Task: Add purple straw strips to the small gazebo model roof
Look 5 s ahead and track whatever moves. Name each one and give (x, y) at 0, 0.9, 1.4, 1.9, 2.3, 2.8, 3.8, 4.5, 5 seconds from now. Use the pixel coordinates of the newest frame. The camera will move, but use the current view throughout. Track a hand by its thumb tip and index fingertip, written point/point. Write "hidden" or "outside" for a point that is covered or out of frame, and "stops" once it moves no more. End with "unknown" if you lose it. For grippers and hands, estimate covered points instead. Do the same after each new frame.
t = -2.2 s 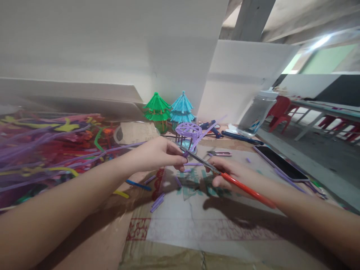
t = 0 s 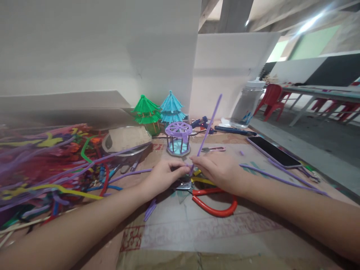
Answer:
long purple straw strip: (206, 133) (205, 129) (204, 135) (203, 136) (224, 177) (205, 230) (211, 131) stops
left hand: (191, 168)/(191, 172) (190, 168)/(192, 176) (191, 168)/(190, 179) (192, 169)/(191, 179) (190, 161)/(189, 168) (187, 157)/(186, 163) (191, 163)/(189, 168) (191, 166)/(190, 168) (193, 171)/(193, 172)
right hand: (197, 167)/(192, 163) (191, 165)/(193, 167) (190, 163)/(193, 165) (190, 165)/(193, 167) (188, 168)/(188, 170) (193, 207)/(182, 211) (201, 146)/(204, 145) (190, 162)/(188, 162) (190, 163)/(189, 162)

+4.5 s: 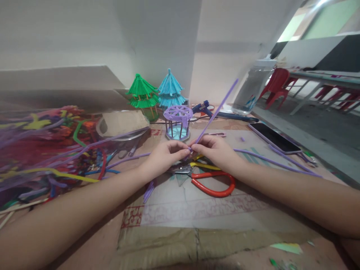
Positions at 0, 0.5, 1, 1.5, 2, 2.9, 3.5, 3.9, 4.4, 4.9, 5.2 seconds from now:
long purple straw strip: (215, 115) (213, 116) (186, 107) (179, 102) (176, 115) (181, 114) (192, 104) (193, 112) (182, 105) (187, 109) (187, 108)
right hand: (190, 147)/(188, 147) (190, 148)/(189, 147) (188, 153)/(186, 156) (186, 157)/(188, 161) (186, 153)/(189, 162) (186, 153)/(188, 162) (186, 155)/(188, 162) (186, 156)/(190, 162) (187, 153)/(189, 161) (187, 154)/(189, 161) (188, 150)/(189, 157)

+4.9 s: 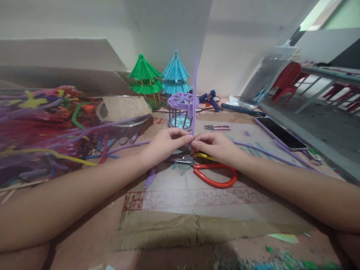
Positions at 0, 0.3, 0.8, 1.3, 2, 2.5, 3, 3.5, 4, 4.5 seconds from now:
red and yellow handled scissors: (203, 167) (203, 167) (203, 167) (203, 167) (197, 165) (229, 134) (228, 139) (233, 148) (232, 148) (235, 147)
long purple straw strip: (195, 96) (194, 95) (213, 72) (197, 80) (193, 91) outside (209, 52) (191, 70) (197, 88) (198, 79)
short purple straw piece: (192, 139) (192, 139) (195, 138) (193, 140) (187, 130) (175, 110) (186, 123) (184, 132) stops
left hand: (195, 137)/(191, 143) (194, 137)/(190, 142) (195, 139)/(194, 143) (195, 140)/(192, 144) (191, 129)/(187, 134) (178, 108)/(175, 114) (187, 127)/(185, 132) (190, 133)/(188, 138) (186, 135)/(186, 138) (185, 132)/(185, 136)
right hand: (190, 144)/(192, 151) (192, 139)/(193, 147) (190, 149)/(193, 149) (190, 146)/(190, 148) (211, 165)/(190, 156) (222, 139)/(213, 124) (216, 149)/(213, 126) (218, 155)/(215, 150) (219, 158)/(214, 148) (221, 156)/(217, 147)

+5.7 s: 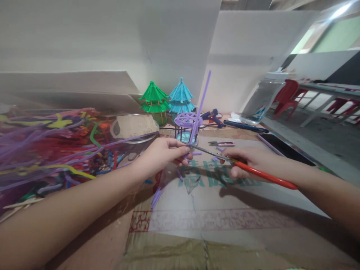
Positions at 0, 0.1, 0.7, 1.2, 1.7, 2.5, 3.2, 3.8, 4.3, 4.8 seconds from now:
red and yellow handled scissors: (241, 165) (241, 165) (235, 165) (221, 172) (216, 177) (220, 178) stops
long purple straw strip: (201, 107) (200, 109) (194, 121) (194, 121) (194, 121) (196, 147) (204, 144) (205, 135) (221, 136) (219, 135)
short purple straw piece: (188, 150) (188, 150) (186, 155) hidden hidden hidden hidden hidden (195, 159) (198, 163)
left hand: (191, 149)/(190, 154) (192, 150)/(190, 154) (192, 151)/(190, 157) (180, 145)/(177, 149) (175, 152)/(175, 153) (175, 149)/(174, 151) (194, 159)/(191, 160) (196, 155)/(193, 155) (201, 157)/(196, 157) (202, 162)/(201, 160)
right hand: (228, 174)/(226, 166) (227, 174)/(226, 167) (220, 174)/(224, 175) (220, 178)/(209, 167) (215, 173)/(210, 166) (212, 144)/(210, 146) (231, 126)/(230, 129) (225, 133)/(224, 140) (205, 144)/(207, 151) (203, 150)/(204, 155)

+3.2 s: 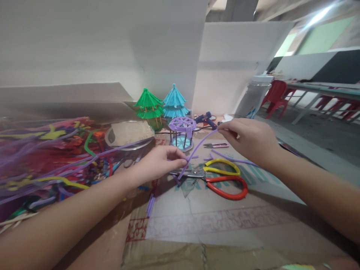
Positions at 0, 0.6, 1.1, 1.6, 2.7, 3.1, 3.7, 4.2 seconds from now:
long purple straw strip: (197, 148) (196, 139) (211, 139) (210, 138) (209, 132) (191, 125) (185, 127) (180, 136)
left hand: (188, 163)/(186, 164) (190, 158)/(187, 159) (195, 161)/(191, 160) (197, 165)/(196, 163) (197, 166)/(195, 168) (195, 159)/(192, 160) (194, 158)/(191, 163) (195, 158)/(190, 164)
right hand: (222, 129)/(221, 131) (216, 136)/(216, 143) (198, 147)/(201, 154) (197, 153)/(199, 158) (193, 161)/(197, 160) (191, 165)/(191, 168) (193, 167)/(196, 166) (195, 165)/(195, 164)

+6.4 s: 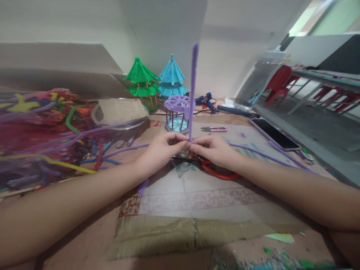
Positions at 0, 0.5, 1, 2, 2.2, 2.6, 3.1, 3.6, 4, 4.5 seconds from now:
long purple straw strip: (192, 94) (179, 110) (183, 109) (180, 112) (182, 113) (183, 107) (184, 103) (219, 125) (216, 111) (211, 119)
left hand: (192, 143)/(190, 144) (190, 137)/(187, 144) (191, 140)/(189, 146) (190, 140)/(188, 147) (193, 142)/(190, 149) (194, 145)/(191, 150) (191, 142)/(187, 146) (187, 150)/(187, 154) (187, 141)/(191, 147) (194, 155)/(196, 148)
right hand: (188, 147)/(190, 158) (187, 154)/(189, 156) (187, 153)/(194, 151) (187, 155)/(194, 153) (187, 154)/(195, 153) (186, 154)/(196, 153) (196, 137)/(197, 141) (188, 148)/(186, 147) (191, 139)/(192, 142) (191, 137)/(193, 139)

